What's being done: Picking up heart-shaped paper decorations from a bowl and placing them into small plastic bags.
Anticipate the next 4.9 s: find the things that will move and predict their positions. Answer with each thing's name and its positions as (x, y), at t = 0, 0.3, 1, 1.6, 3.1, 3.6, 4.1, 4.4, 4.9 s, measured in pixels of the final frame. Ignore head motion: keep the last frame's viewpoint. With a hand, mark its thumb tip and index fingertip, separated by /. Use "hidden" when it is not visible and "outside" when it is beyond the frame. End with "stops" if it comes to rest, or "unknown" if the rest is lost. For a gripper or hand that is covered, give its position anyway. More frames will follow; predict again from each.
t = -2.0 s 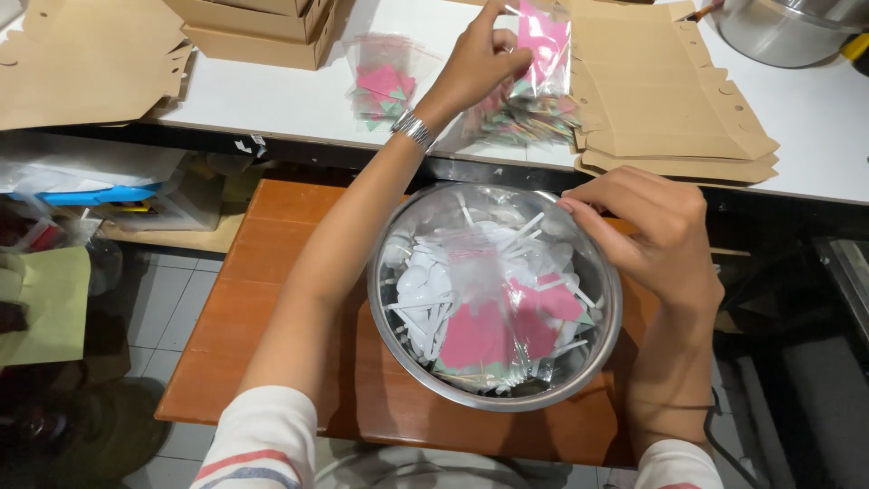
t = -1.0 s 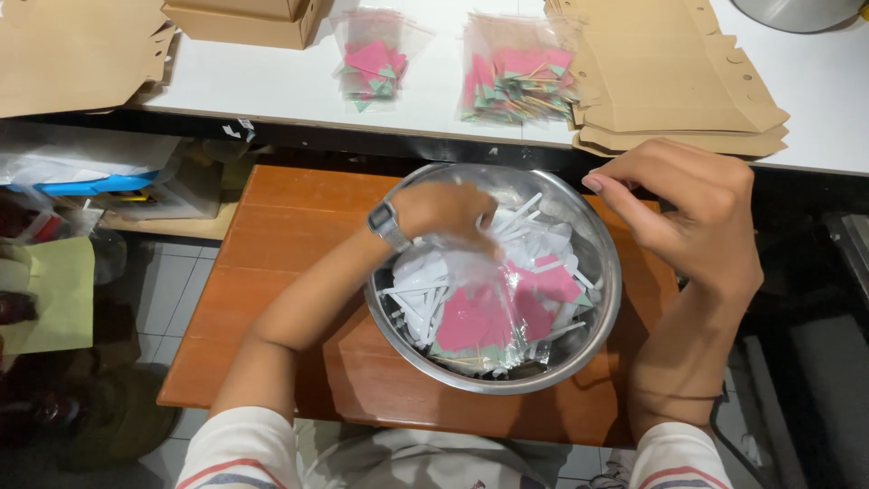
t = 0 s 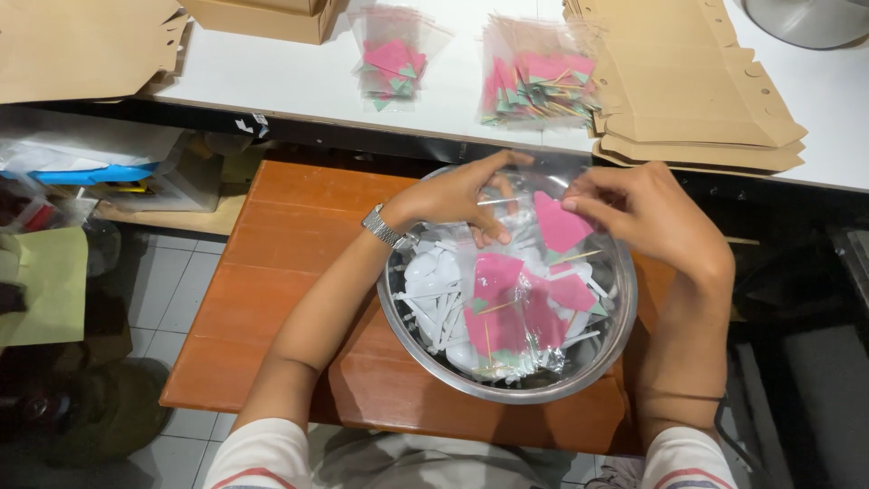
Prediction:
clear bag with pink paper decoration: (558, 217) (551, 191) (507, 135) (519, 168) (532, 157) (547, 125) (570, 138) (571, 138) (559, 136)
left hand: (507, 241)/(522, 161) (535, 242)/(552, 181) (520, 156)/(518, 132) (530, 187)/(534, 165) (540, 205)/(546, 174) (552, 205)/(548, 155) (546, 208)/(549, 173) (539, 187)/(541, 177) (533, 181)/(534, 161)
right hand: (571, 202)/(569, 201) (576, 159)/(565, 153) (564, 198)/(561, 192) (599, 180)/(591, 203) (574, 199)/(581, 193) (533, 200)/(541, 175) (571, 186)/(577, 177) (553, 204)/(559, 195) (542, 217)/(555, 216)

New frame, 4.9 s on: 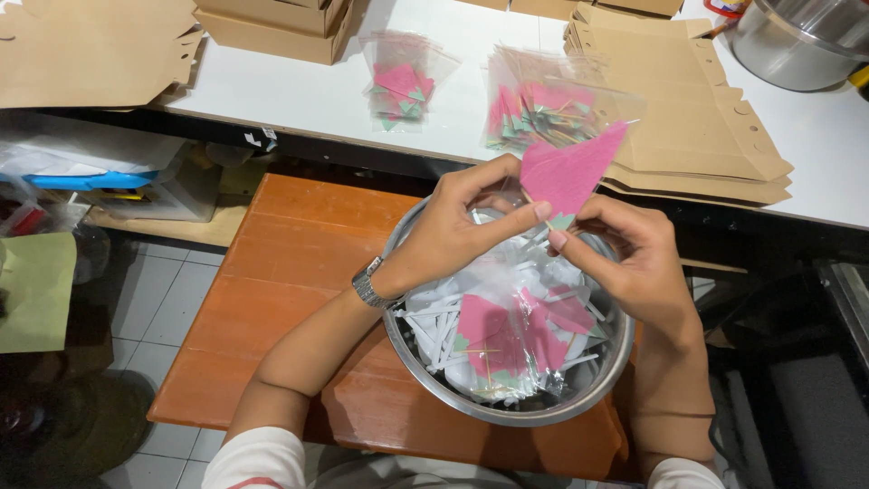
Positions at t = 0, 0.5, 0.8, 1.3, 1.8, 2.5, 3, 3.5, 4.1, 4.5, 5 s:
clear bag with pink paper decoration: (568, 167) (499, 229) (524, 197) (551, 77) (557, 94) (554, 100) stops
clear bag with pink paper decoration: hidden hidden hidden (490, 320) (490, 320) (482, 324) (520, 245) (533, 205) (530, 226) (533, 239) (534, 222)
left hand: (539, 207)/(539, 188) (493, 141)/(502, 130) (503, 151)/(509, 109) (533, 83)/(526, 49) (530, 89)/(527, 83) (471, 301)/(484, 267) (518, 245)/(510, 232) (533, 195)/(536, 187) (525, 159)/(562, 152) (511, 143)/(537, 132) (496, 131)/(511, 123)
right hand: (545, 241)/(558, 241) (536, 273)/(559, 280) (549, 249)/(553, 252) (608, 238)/(608, 253) (631, 238)/(628, 249) (583, 246)/(583, 254) (559, 252)/(569, 253) (542, 237)/(550, 228) (550, 263)/(547, 272) (555, 282)/(558, 286) (564, 258)/(568, 268)

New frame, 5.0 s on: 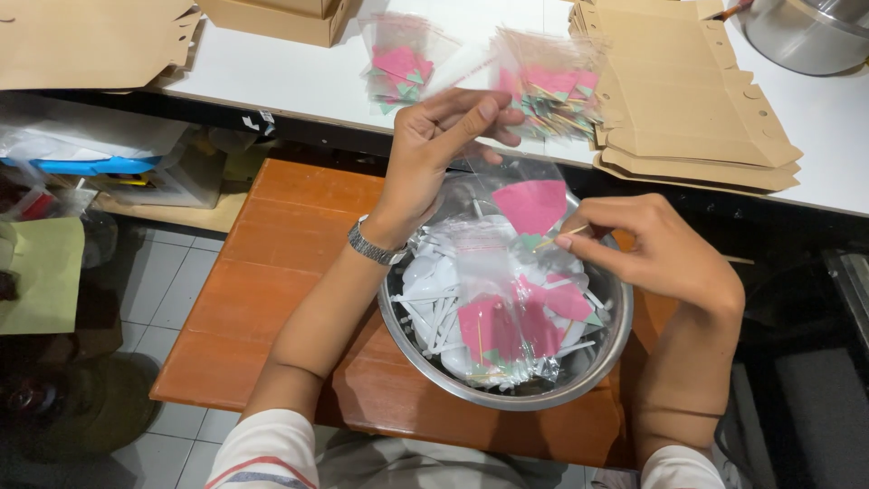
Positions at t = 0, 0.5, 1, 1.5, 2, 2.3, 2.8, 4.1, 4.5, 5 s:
clear bag with pink paper decoration: (524, 198) (615, 92) (547, 131) (502, 176) (523, 160) (515, 154) (548, 126) (519, 131) (533, 137) (555, 83)
left hand: (491, 108)/(508, 101) (511, 138)/(555, 140) (538, 151)/(544, 154) (481, 94)/(513, 84) (525, 131)/(539, 117) (518, 127)/(528, 118) (549, 192)/(557, 149) (510, 125)/(517, 103) (473, 91)/(482, 79) (506, 127)/(507, 99)
right hand: (561, 240)/(565, 251) (631, 139)/(634, 156) (555, 178)/(584, 149) (536, 225)/(540, 230) (541, 208)/(545, 218) (555, 191)/(544, 212) (573, 172)/(569, 188) (557, 179)/(569, 165) (589, 170)/(615, 137) (606, 117)/(598, 93)

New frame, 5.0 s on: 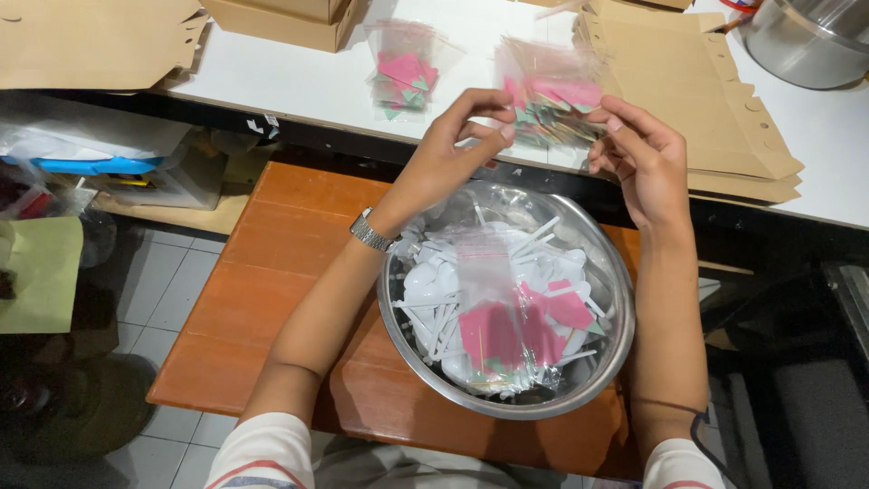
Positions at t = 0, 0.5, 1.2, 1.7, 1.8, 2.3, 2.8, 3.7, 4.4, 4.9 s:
clear bag with pink paper decoration: (489, 322) (487, 315) (520, 267) (528, 162) (529, 165) (523, 169) (545, 148) (515, 204) (514, 157) (677, 85)
left hand: (512, 132)/(512, 104) (481, 290)/(476, 247) (509, 219)/(522, 208) (521, 175)/(528, 143) (534, 190)/(542, 166) (531, 197)/(530, 182) (539, 190)/(541, 168) (504, 125)/(501, 112) (537, 175)/(538, 130) (520, 176)/(530, 139)
right hand: (609, 124)/(602, 100) (587, 178)/(572, 162) (512, 250)/(531, 195) (538, 208)/(540, 208) (541, 214)/(543, 213) (562, 219)/(558, 230) (566, 194)/(555, 186) (531, 246)/(539, 245) (538, 183)/(539, 178) (700, 113)/(704, 100)

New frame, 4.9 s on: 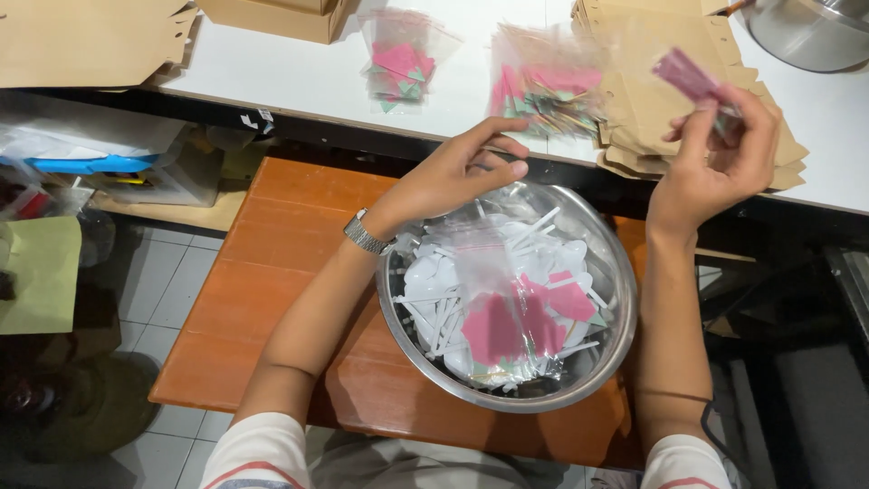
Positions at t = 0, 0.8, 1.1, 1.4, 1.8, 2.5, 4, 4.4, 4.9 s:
clear bag with pink paper decoration: (683, 75) (556, 83) stops
clear bag with pink paper decoration: (492, 319) (487, 316) (486, 307) (494, 286) (491, 199) (519, 134) (521, 151) (508, 157) (506, 153)
left hand: (522, 170)/(531, 132) (466, 279)/(464, 248) (482, 249)/(480, 237) (515, 226)/(524, 221) (470, 99)/(496, 101) (526, 150)/(519, 139) (493, 115)/(508, 86) (465, 95)/(476, 92) (443, 82)/(457, 82)
right hand: (705, 102)/(710, 89) (574, 128)/(585, 80) (585, 140)/(587, 101) (576, 164)/(568, 151) (521, 238)/(516, 231) (553, 207)/(551, 203) (558, 191)/(576, 191) (544, 203)/(559, 201) (549, 196)/(561, 191)

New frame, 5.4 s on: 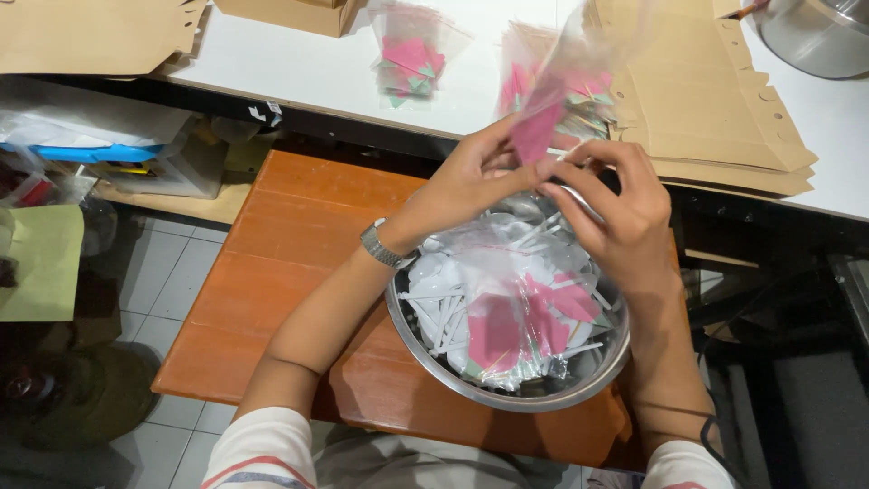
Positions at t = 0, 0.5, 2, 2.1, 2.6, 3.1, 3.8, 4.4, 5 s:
clear bag with pink paper decoration: (542, 120) (506, 155) (600, 66) (585, 83) stops
clear bag with pink paper decoration: hidden hidden hidden (495, 319) (490, 311) (528, 245) (600, 185) (533, 151) (541, 156)
left hand: (551, 167)/(560, 129) (500, 106)/(525, 88) (510, 132)/(518, 114) (537, 180)/(540, 180) (476, 263)/(474, 236) (546, 191)/(538, 198) (537, 230)/(535, 193) (556, 182)/(539, 169) (562, 183)/(553, 177)
right hand: (551, 174)/(558, 166) (555, 193)/(554, 198) (638, 113)/(634, 91) (626, 114)/(621, 96) (630, 119)/(627, 100) (604, 136)/(595, 139) (628, 141)/(622, 150) (565, 194)/(564, 195) (568, 193)/(569, 199)

